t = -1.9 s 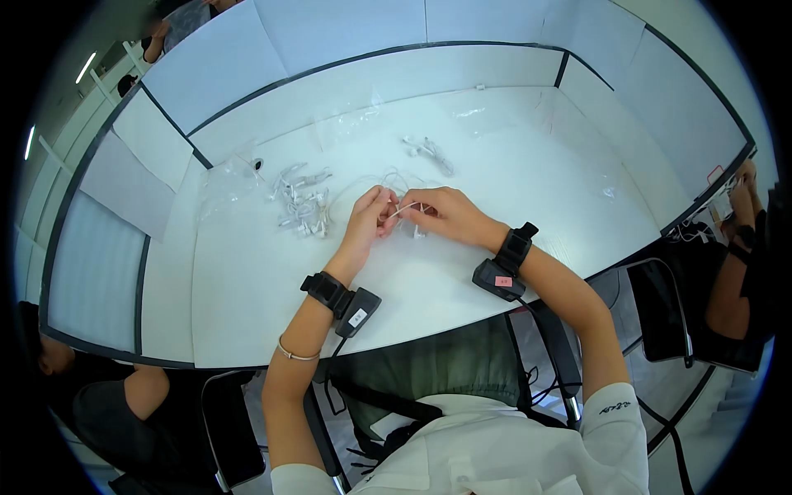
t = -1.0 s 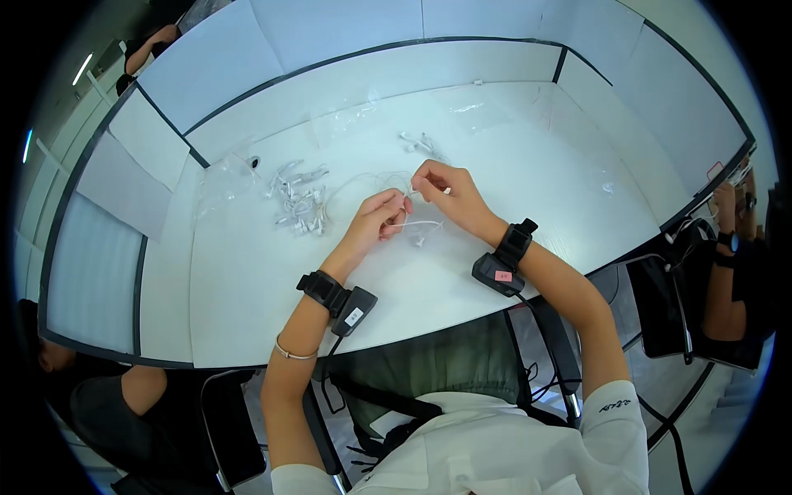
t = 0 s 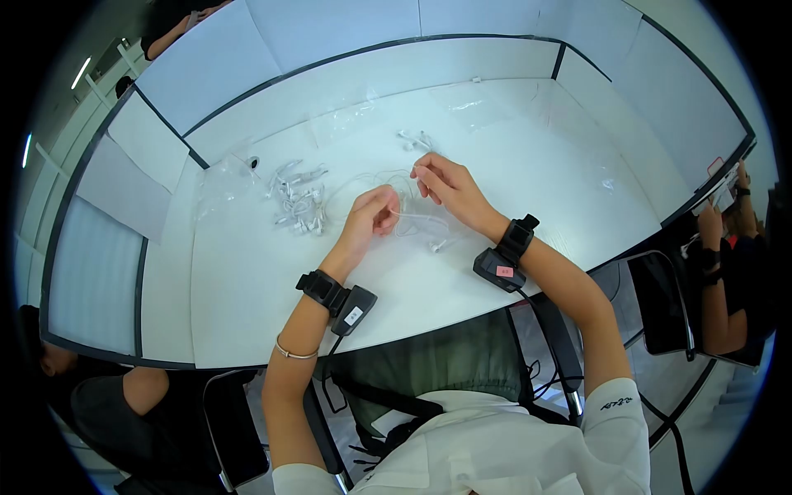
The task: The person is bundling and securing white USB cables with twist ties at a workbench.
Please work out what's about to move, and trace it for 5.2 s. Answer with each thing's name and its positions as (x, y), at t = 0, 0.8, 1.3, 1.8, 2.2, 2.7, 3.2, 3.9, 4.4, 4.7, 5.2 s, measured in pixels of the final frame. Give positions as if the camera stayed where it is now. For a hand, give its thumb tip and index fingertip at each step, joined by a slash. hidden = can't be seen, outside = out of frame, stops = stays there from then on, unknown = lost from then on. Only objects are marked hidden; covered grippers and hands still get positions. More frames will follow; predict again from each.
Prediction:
white cable: (411, 209) (387, 206) (391, 214) (401, 211) (404, 210) (405, 205) (404, 207) (401, 207) (392, 201) stops
left hand: (389, 188)/(385, 209) (363, 175)/(371, 193) (381, 179)/(391, 200) (394, 193)/(398, 209) (395, 193)/(400, 209) (384, 185)/(387, 206) (388, 187)/(391, 205) (389, 190)/(393, 208) (371, 182)/(377, 199) (373, 182)/(379, 200) (381, 185)/(387, 200)
right hand: (422, 172)/(417, 180) (399, 218)/(399, 219) (400, 230)/(399, 228) (401, 212)/(408, 201) (403, 207)/(409, 196) (422, 152)/(415, 148) (484, 408)/(478, 421) (412, 438)/(408, 441) (402, 170)/(399, 160) (404, 176)/(403, 174) (402, 174)/(400, 191)

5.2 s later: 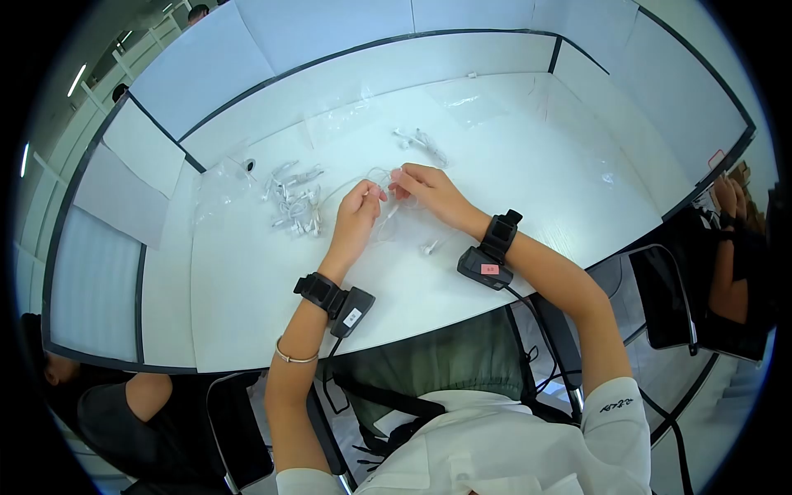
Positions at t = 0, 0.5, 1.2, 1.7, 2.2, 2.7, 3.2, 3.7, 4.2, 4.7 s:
white cable: (389, 200) (394, 199) (384, 197) (393, 201) (387, 200) (391, 185) (385, 184) (400, 180) (395, 166) (403, 151)
left hand: (376, 185)/(383, 201) (383, 190)/(396, 206) (370, 185)/(381, 200) (385, 189)/(392, 207) (368, 183)/(373, 199) (376, 181)/(378, 201) (360, 175)/(368, 190) (316, 173)/(330, 191) (271, 184)/(287, 190) (261, 192)/(273, 195)
right hand: (398, 174)/(396, 190) (398, 176)/(390, 182) (393, 185)/(394, 183) (399, 177)/(402, 172) (397, 178)/(398, 173) (398, 163)/(402, 167) (396, 167)/(394, 180) (427, 166)/(432, 165) (432, 154)/(438, 151) (481, 103)/(486, 114)

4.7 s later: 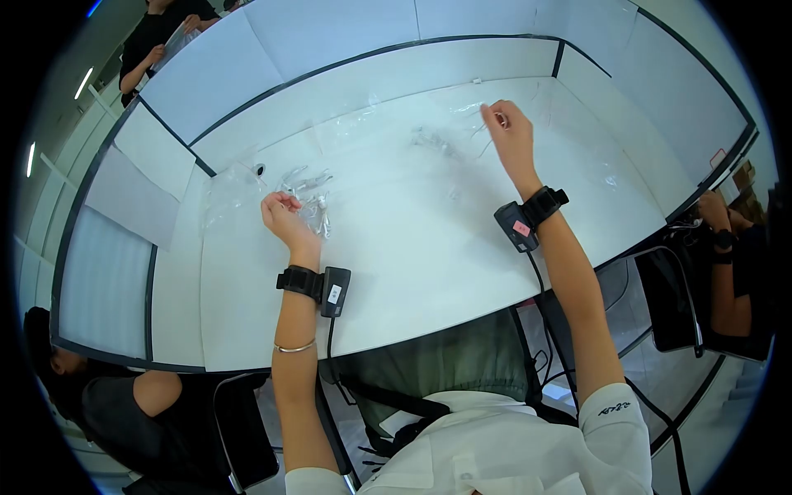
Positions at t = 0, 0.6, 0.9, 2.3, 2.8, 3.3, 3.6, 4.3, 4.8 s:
white cable: (408, 156) (419, 150) (416, 157) (427, 185) (420, 191) (421, 196) (419, 198) (414, 200) (412, 201)
left hand: (271, 196)/(282, 199) (269, 199)/(278, 201) (270, 198)/(279, 200) (279, 184)/(294, 191) (298, 176)/(313, 191) (312, 174)/(326, 193) (316, 175)/(329, 194) (319, 173)/(333, 192) (363, 178)/(367, 200)
right hand: (484, 108)/(489, 118) (566, 101)/(556, 102) (566, 98)/(554, 100) (575, 115)/(582, 105) (549, 114)/(553, 102) (527, 117)/(525, 101) (537, 115)/(525, 101) (508, 114)/(497, 103) (407, 175)/(400, 174)

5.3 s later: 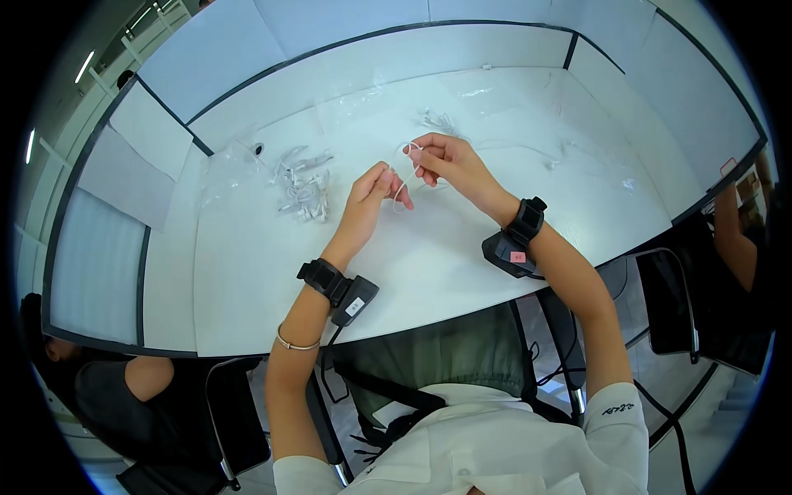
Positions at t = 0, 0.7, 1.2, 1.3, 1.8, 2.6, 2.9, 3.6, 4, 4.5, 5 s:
white cable: (410, 177) (408, 174) (409, 177) (408, 177) (411, 179) (412, 180) (409, 177) (412, 185) (417, 184) (422, 187) (424, 190)
left hand: (389, 169)/(394, 191) (387, 169)/(388, 190) (394, 171)/(403, 192) (398, 174)/(408, 194) (405, 178)/(422, 190) (406, 178)/(423, 195) (398, 174)/(412, 190) (400, 176)/(409, 193) stops

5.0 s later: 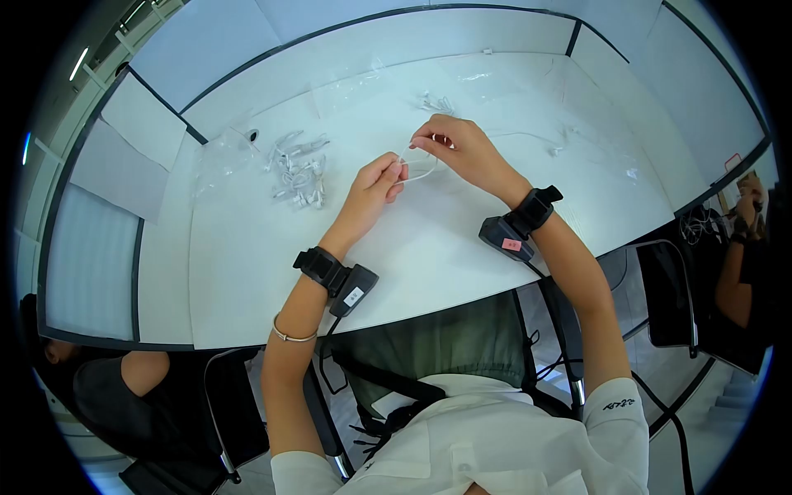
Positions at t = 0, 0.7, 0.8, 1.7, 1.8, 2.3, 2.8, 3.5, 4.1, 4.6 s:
white cable: (424, 174) (425, 179) (423, 179) (406, 163) (406, 160) (405, 159) (392, 168) (402, 178) stops
left hand: (401, 162)/(403, 180) (404, 164)/(404, 185) (403, 164)/(403, 185) (397, 157)/(401, 178) (399, 158)/(403, 179) (398, 156)/(401, 180) (379, 148)/(384, 169) (385, 153)/(388, 172) stops
right hand: (421, 141)/(419, 143) (418, 139)/(420, 149) (417, 140)/(422, 153) (412, 131)/(411, 136) (412, 129)/(413, 135) (411, 132)/(418, 132) (439, 112)/(404, 109) (624, 484)/outside (597, 491)/outside outside

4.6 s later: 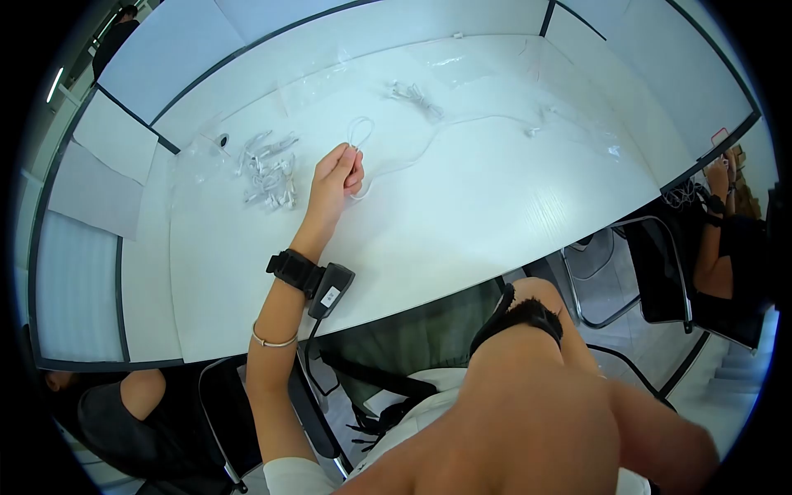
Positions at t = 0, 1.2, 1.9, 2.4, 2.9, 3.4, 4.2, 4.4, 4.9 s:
white cable: (375, 173) (374, 174) (373, 174) (373, 175) (371, 170) (369, 166) (372, 150) stops
right hand: outside outside outside outside outside (358, 107)/(344, 89) (374, 127)/(369, 139) (375, 123)/(367, 134) (377, 122)/(368, 128)

